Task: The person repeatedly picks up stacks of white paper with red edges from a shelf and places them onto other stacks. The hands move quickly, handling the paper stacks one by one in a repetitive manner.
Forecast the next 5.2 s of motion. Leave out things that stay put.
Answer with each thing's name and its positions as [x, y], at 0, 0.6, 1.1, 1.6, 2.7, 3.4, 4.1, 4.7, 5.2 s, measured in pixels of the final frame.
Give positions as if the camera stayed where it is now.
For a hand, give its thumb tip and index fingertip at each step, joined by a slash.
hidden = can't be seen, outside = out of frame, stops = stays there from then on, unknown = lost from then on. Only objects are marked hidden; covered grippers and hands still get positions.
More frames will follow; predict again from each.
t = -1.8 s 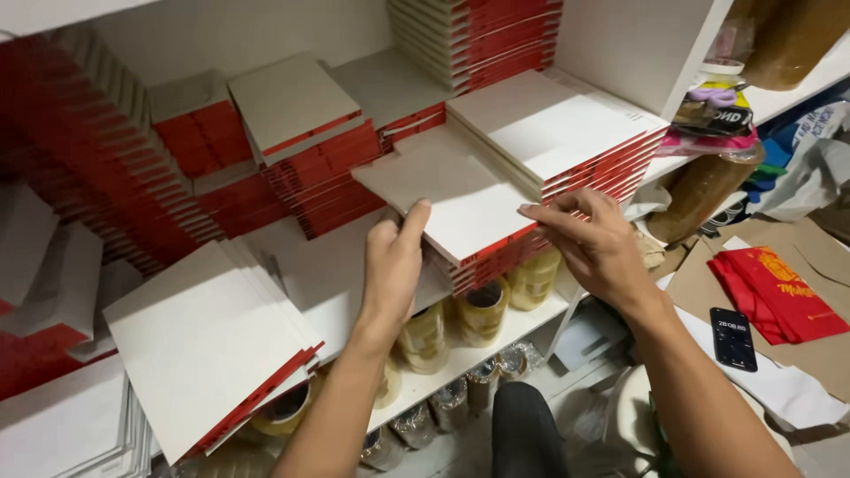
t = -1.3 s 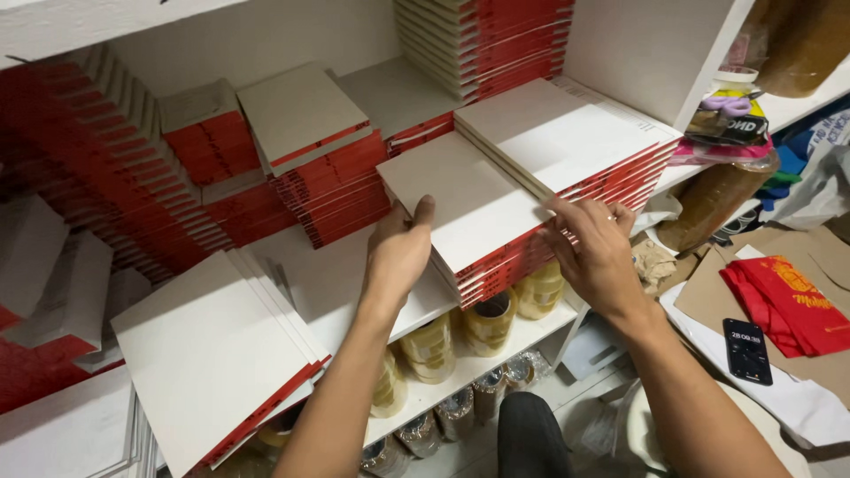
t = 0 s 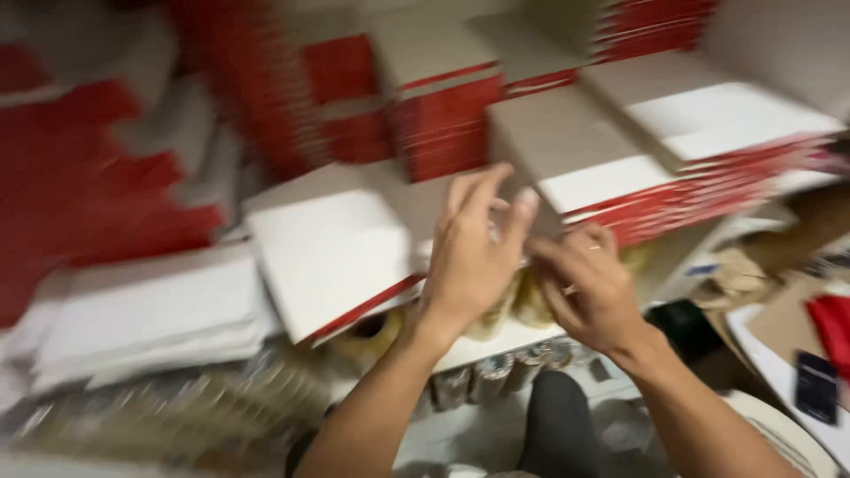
white paper pad with red spine: [329, 255] [325, 259] [482, 307] [569, 153] [582, 147] [604, 144] [621, 146] [605, 135] [602, 135]
white paper pad with red spine: [697, 106] [697, 106] [697, 106] [697, 106] [681, 91] [685, 85] [689, 83] [694, 95] [691, 100]
left hand: [522, 207]/[499, 183] [338, 342]/[303, 280] [378, 307]/[408, 263] [535, 137]/[521, 141] [530, 114]/[526, 101] [546, 115]/[530, 104] [627, 121]/[555, 90] [637, 207]/[591, 159] [638, 202]/[593, 157]
right hand: [539, 279]/[528, 259] [396, 314]/[377, 275] [625, 281]/[581, 274] [679, 216]/[668, 170] [712, 148]/[715, 127] [734, 130]/[732, 117] [732, 133]/[728, 120] [707, 161]/[709, 137] [774, 145]/[776, 117]

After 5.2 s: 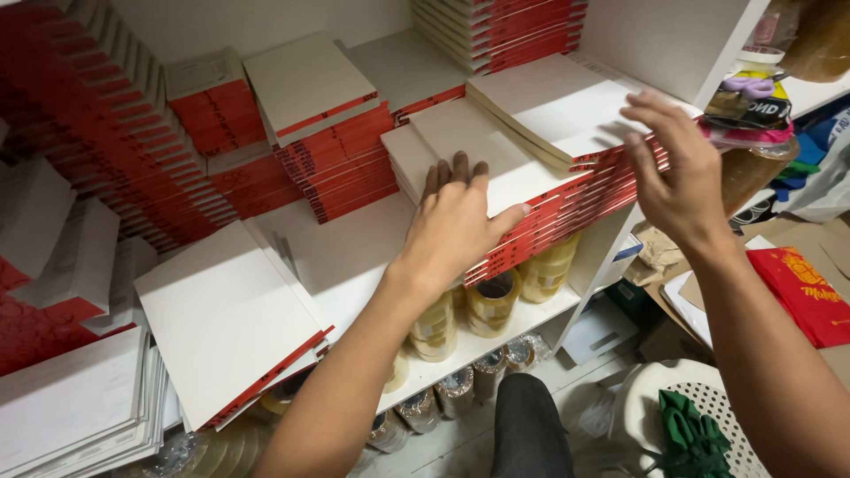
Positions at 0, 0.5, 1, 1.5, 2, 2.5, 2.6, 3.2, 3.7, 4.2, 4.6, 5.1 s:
white paper pad with red spine: [226, 321] [226, 321] [226, 321] [181, 348] [191, 351] [426, 181] [459, 163] [468, 153] [461, 206] stops
left hand: [525, 214]/[480, 174] [524, 215]/[489, 175] [308, 369]/[251, 322] [235, 422]/[198, 375] outside/[270, 428] [399, 198]/[414, 209] [423, 170]/[422, 167] [418, 173]/[402, 167] [418, 173]/[392, 175] [314, 375]/[260, 330] [234, 422]/[187, 388] [195, 426]/[171, 388]
right hand: [630, 144]/[628, 117] [572, 195]/[601, 133] [544, 217]/[565, 169] [309, 358]/[282, 325] [330, 311]/[306, 300] [558, 205]/[549, 191] [567, 192]/[554, 180] [562, 194]/[548, 177] [565, 189]/[561, 153] [598, 185]/[594, 146] [344, 372]/[311, 353] [292, 337]/[243, 327]

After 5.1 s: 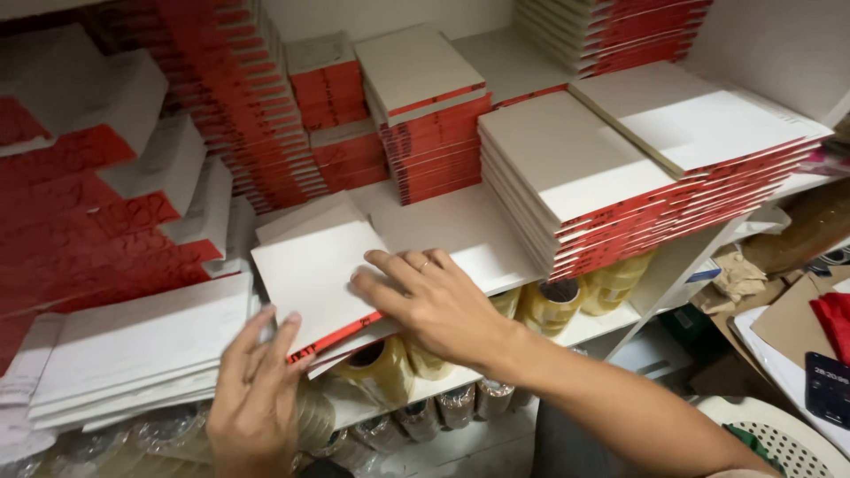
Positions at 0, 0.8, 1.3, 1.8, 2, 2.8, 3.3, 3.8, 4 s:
white paper pad with red spine: [325, 281] [494, 190] [547, 148] [544, 142] [552, 142] [569, 152] [586, 149] [601, 143] [605, 143]
white paper pad with red spine: [675, 114] [675, 114] [655, 108] [658, 100] [656, 97] [673, 89] [683, 84] [692, 79] [697, 78]
left hand: [303, 369]/[292, 331] [466, 179]/[425, 155] [517, 137]/[485, 97] [515, 140]/[501, 119] [527, 141]/[509, 121] [539, 143]/[516, 131] [578, 128]/[536, 119] [569, 120]/[558, 110] [574, 126]/[559, 121]
right hand: [395, 303]/[357, 286] [646, 251]/[601, 225] [707, 188]/[702, 147] [701, 162]/[692, 157] [706, 156]/[699, 157] [729, 129]/[715, 117] [742, 118]/[730, 111] stops

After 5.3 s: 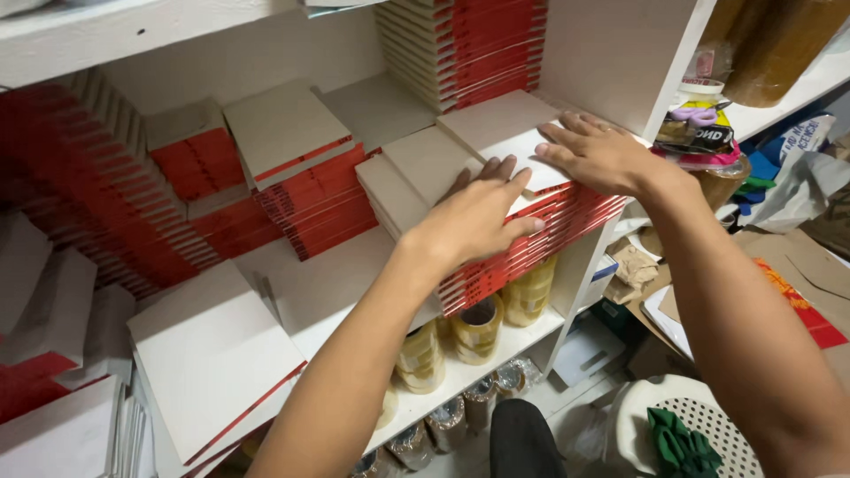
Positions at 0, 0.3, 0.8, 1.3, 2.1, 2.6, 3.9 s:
white paper pad with red spine: [436, 166] [435, 165] [436, 165] [458, 188] stops
white paper pad with red spine: [511, 133] [507, 133] [530, 146] stops
left hand: [540, 229]/[529, 177] [535, 230]/[538, 182] [533, 223]/[543, 186] [475, 243]/[438, 205] [410, 281]/[402, 240] [410, 275]/[398, 233] [404, 278]/[392, 254]
right hand: [533, 153]/[544, 137] [531, 153]/[540, 137] [562, 148]/[550, 139] [544, 214]/[559, 157] [517, 262]/[553, 213] [512, 265]/[550, 220] [538, 247]/[584, 197]

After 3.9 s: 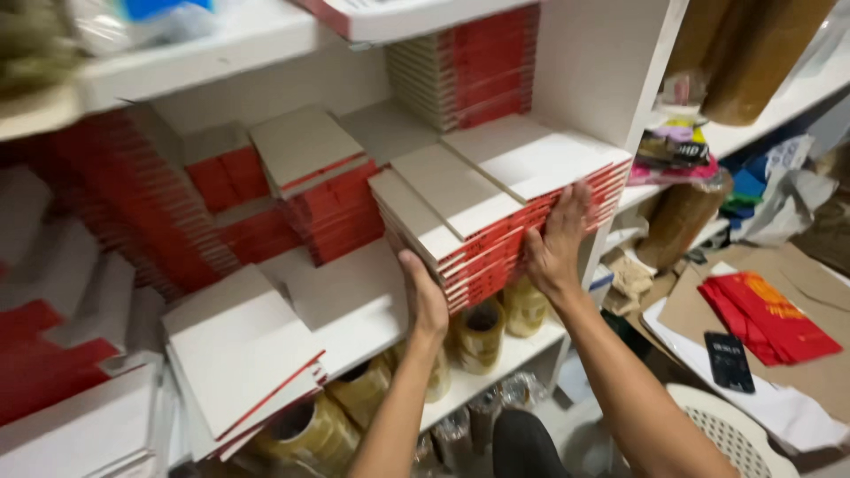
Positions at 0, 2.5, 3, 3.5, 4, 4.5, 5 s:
white paper pad with red spine: [242, 348] [242, 348] [242, 348] [242, 348] [242, 348] [235, 324] [410, 221]
right hand: [528, 242]/[567, 197] outside/[473, 449] outside/[474, 465] [517, 309]/[564, 273] [338, 359]/[346, 340] [288, 317]/[296, 330] [463, 213]/[464, 208]

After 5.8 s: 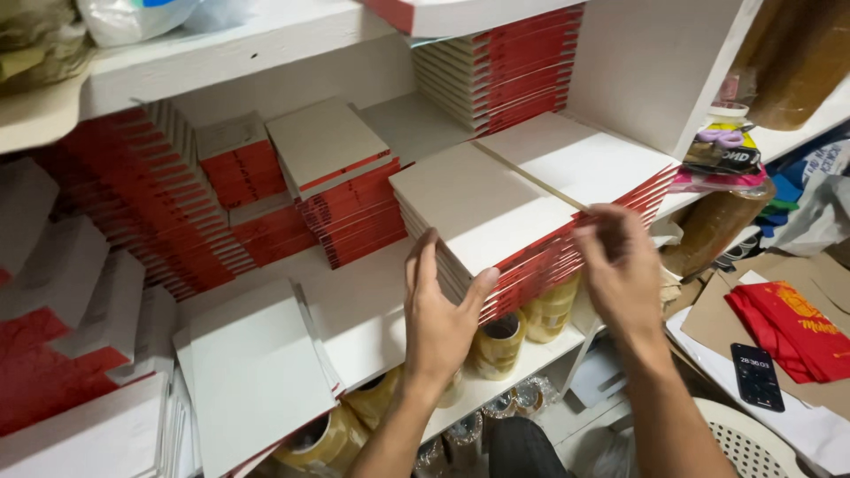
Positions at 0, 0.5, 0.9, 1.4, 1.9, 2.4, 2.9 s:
left hand: [500, 277]/[435, 237] [493, 272]/[447, 232] [478, 279]/[460, 245] [489, 280]/[467, 246] [496, 279]/[475, 247] [494, 274]/[481, 244] [493, 272]/[483, 243]
right hand: [580, 239]/[593, 215] [609, 219]/[593, 203] [609, 214]/[593, 205] [612, 216]/[594, 208] [610, 219]/[595, 208] [603, 241]/[602, 204] [601, 242]/[597, 206]

